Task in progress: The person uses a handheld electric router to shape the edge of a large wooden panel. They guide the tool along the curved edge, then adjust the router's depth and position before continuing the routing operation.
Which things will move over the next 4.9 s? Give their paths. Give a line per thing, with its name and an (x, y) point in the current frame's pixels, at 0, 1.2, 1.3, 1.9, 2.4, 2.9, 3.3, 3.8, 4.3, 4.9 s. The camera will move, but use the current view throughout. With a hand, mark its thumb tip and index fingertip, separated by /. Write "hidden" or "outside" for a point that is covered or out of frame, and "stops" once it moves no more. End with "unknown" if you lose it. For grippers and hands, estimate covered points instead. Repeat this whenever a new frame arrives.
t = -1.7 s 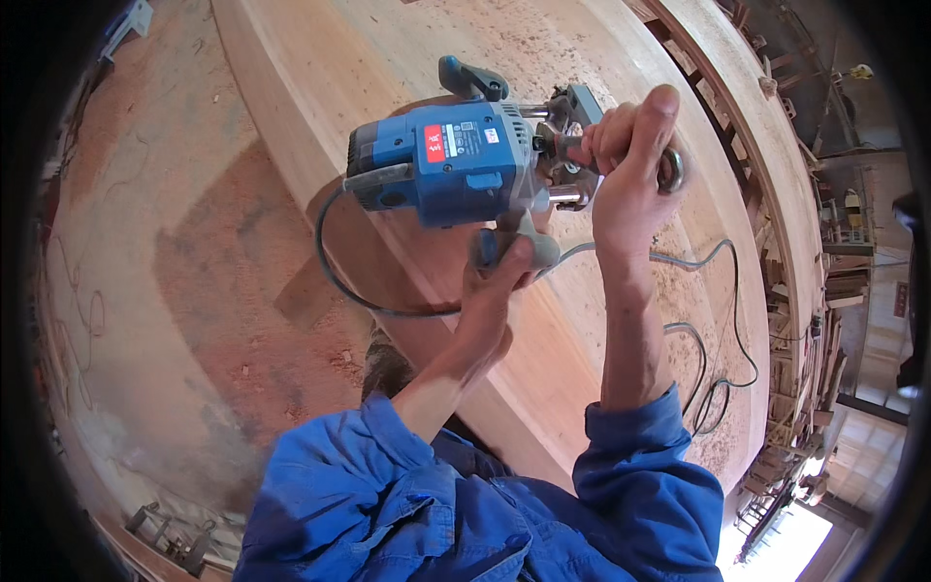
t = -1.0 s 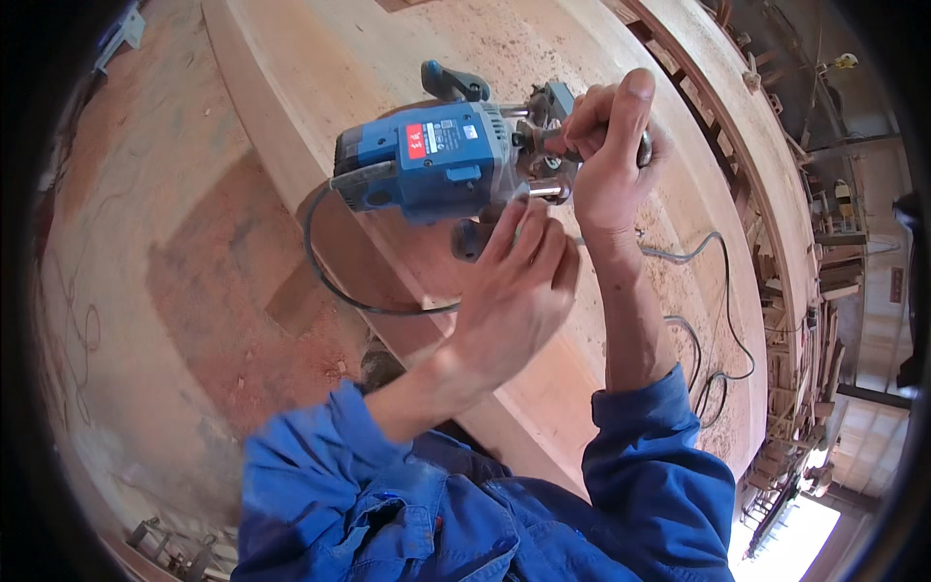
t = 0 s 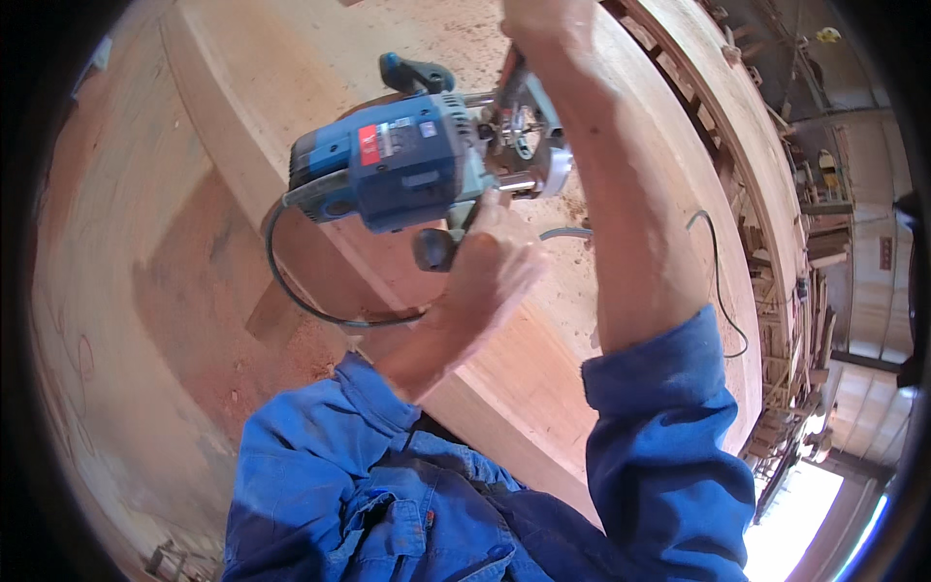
blue electric plunge router: (415, 157) (393, 154) (392, 159) (400, 158) (402, 161) (385, 162) (389, 180) (391, 182) (391, 182) (383, 191)
adjustable wrench with red and black handle: (509, 80) (484, 65) (483, 70) (496, 74) (498, 80) (481, 49) (518, 213) (541, 366) (522, 365) (522, 365)
left hand: (514, 242)/(509, 239) (485, 242)/(479, 241) (487, 245)/(484, 241) (483, 249)/(476, 250) (482, 257)/(480, 254) (471, 248)/(466, 256) (475, 297)/(467, 291) (435, 288)/(436, 274) (437, 53)/(405, 48) (372, 48)/(383, 85)
right hand: outside outside outside outside outside outside (581, 224)/(576, 270) (458, 361)/(477, 346) (524, 259)/(489, 254) (453, 298)/(429, 295)

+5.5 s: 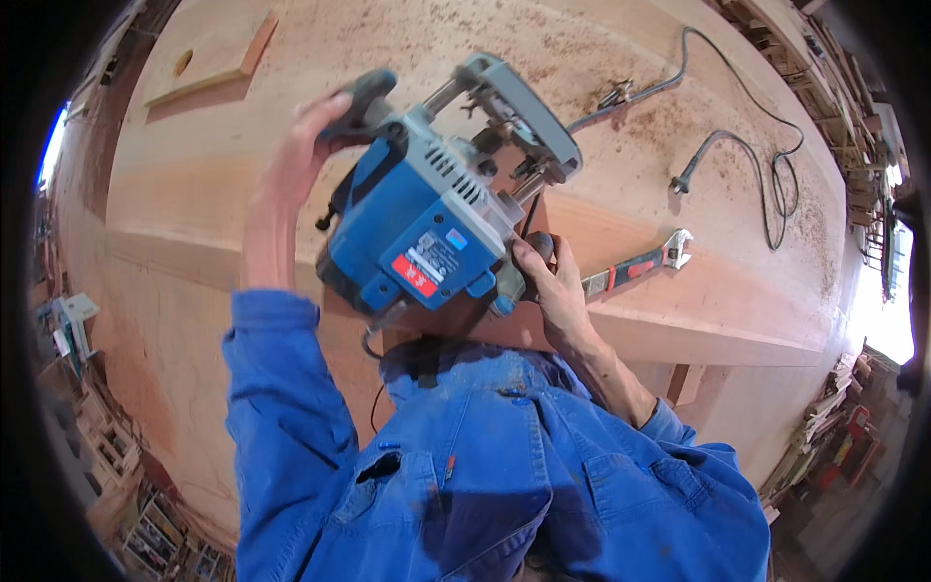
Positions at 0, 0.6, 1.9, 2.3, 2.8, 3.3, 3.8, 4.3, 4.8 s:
blue electric plunge router: (433, 204) (435, 124) (457, 249) (459, 217) (471, 226) (521, 163) (465, 215) (461, 223) (457, 217)
left hand: (341, 95)/(368, 85) (267, 154)/(296, 127) (392, 76)/(379, 104) (372, 64)/(369, 89) (437, 102)/(429, 99) (290, 276)/(293, 251) (403, 218)/(388, 198) (395, 245)/(386, 230) (398, 246)/(386, 223)
right hand: (519, 240)/(523, 237) (572, 103)/(586, 74) (473, 65)/(469, 68) (460, 42)/(477, 71) (500, 16)/outside (592, 7)/outside outside outside outside

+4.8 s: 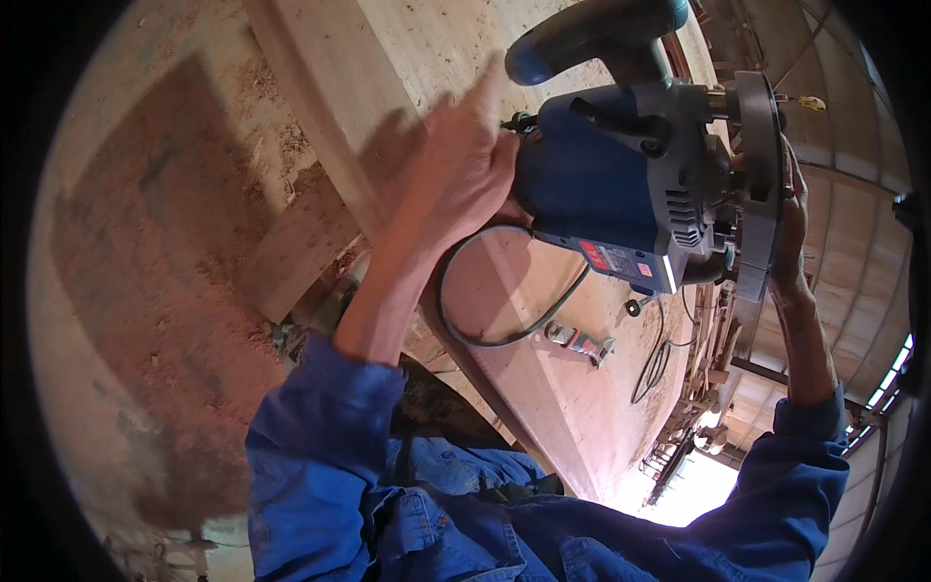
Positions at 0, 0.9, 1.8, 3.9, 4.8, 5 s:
blue electric plunge router: (633, 178) (636, 174) (629, 182) (602, 101) (564, 93) (517, 89)
left hand: (489, 136)/(517, 108) (488, 146)/(496, 103) (466, 183)/(466, 120) outside/(556, 8) outside/(551, 14) outside
right hand: (786, 178)/(753, 157) (788, 180)/(759, 147) (777, 165)/(749, 141) (680, 135)/(648, 141) (636, 188)/(609, 176) (649, 195)/(639, 174)

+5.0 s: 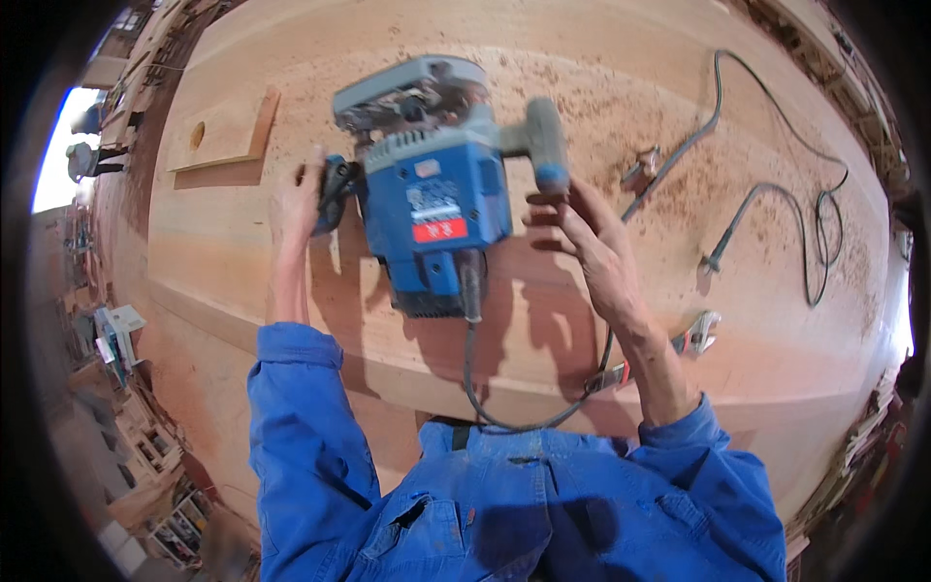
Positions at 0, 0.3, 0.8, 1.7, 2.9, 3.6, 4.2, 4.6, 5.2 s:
blue electric plunge router: (432, 192) (396, 199) (395, 197) (404, 208) (401, 225) (405, 217) (420, 216) (430, 200) (439, 198)
left hand: (319, 153)/(314, 178) (308, 169)/(324, 178) (298, 182)/(303, 178) (311, 174)/(326, 192) (304, 182)/(320, 197) (310, 178)/(325, 192) (316, 176)/(334, 187) (322, 168)/(340, 190) (328, 173)/(341, 192)
right hand: (567, 207)/(547, 183) (502, 247)/(487, 238) (484, 201)/(466, 225) (487, 214)/(472, 223) (493, 225)/(476, 232) (496, 237)/(480, 225) (499, 254)/(490, 230) (506, 211)/(495, 229) (512, 212)/(506, 227)

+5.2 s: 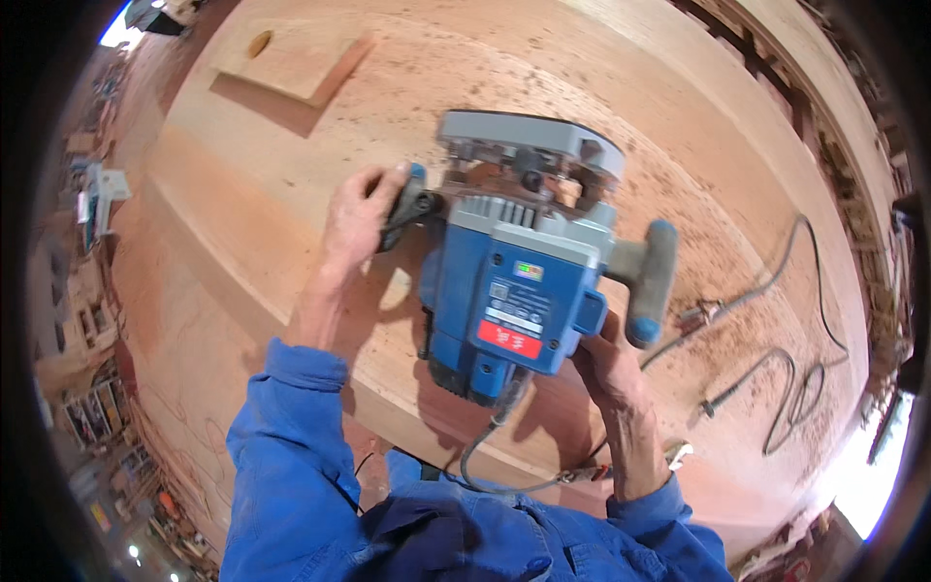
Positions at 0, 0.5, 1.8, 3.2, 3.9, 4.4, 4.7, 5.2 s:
blue electric plunge router: (512, 259) (494, 258) (550, 255) (561, 265) (553, 259) (504, 289) (506, 305) (510, 311)
left hand: (401, 168)/(402, 191) (392, 164)/(395, 190) (441, 117)/(489, 125) (434, 146)/(483, 163) (442, 152)/(482, 148) (456, 166)/(475, 126) (422, 311)/(444, 311) (357, 357)/(416, 347)
right hand: (580, 310)/(564, 317) (571, 315)/(544, 317) (701, 218)/(636, 192) (671, 250)/(634, 231) (622, 331)/(648, 210) (516, 272)/(576, 165) (515, 263)/(554, 161) (540, 268)/(596, 165)

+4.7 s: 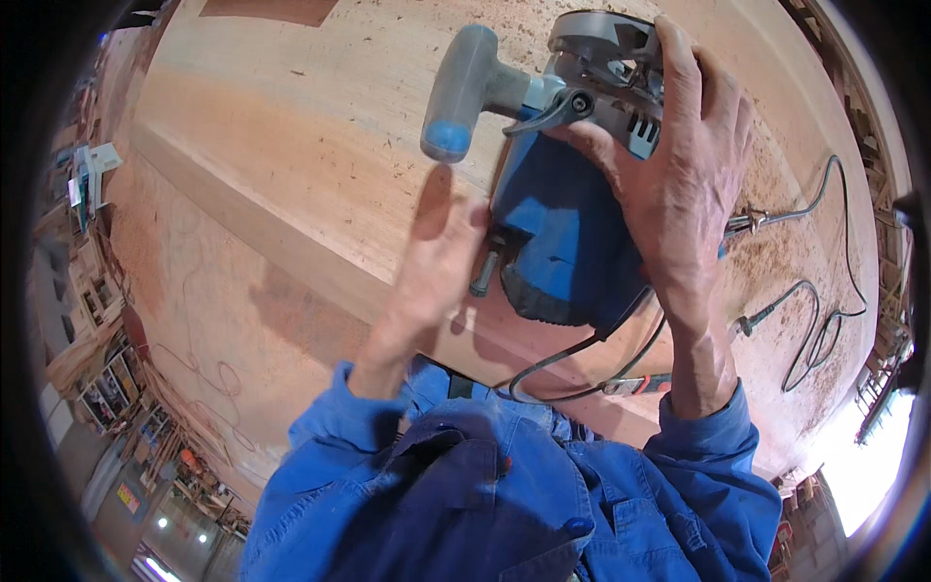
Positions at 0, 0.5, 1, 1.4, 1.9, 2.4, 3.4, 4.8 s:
blue electric plunge router: (575, 175) (577, 183) (582, 177) (633, 157) (646, 131) (621, 153) (643, 114) (669, 132)
left hand: (463, 191)/(483, 197) (393, 237)/(462, 227) (417, 212)/(454, 204) (352, 154)/(396, 136) (496, 60)/(455, 37) (483, 62)/(436, 37) (482, 53)/(454, 32) (579, 15)/(577, 19)
right hand: (580, 133)/(639, 21) (607, 140)/(683, 34) (588, 134)/(680, 30) (663, 176)/(746, 119) (714, 208)/(714, 173) (720, 194)/(756, 144) (677, 142)/(732, 94) (749, 164)/(709, 109)

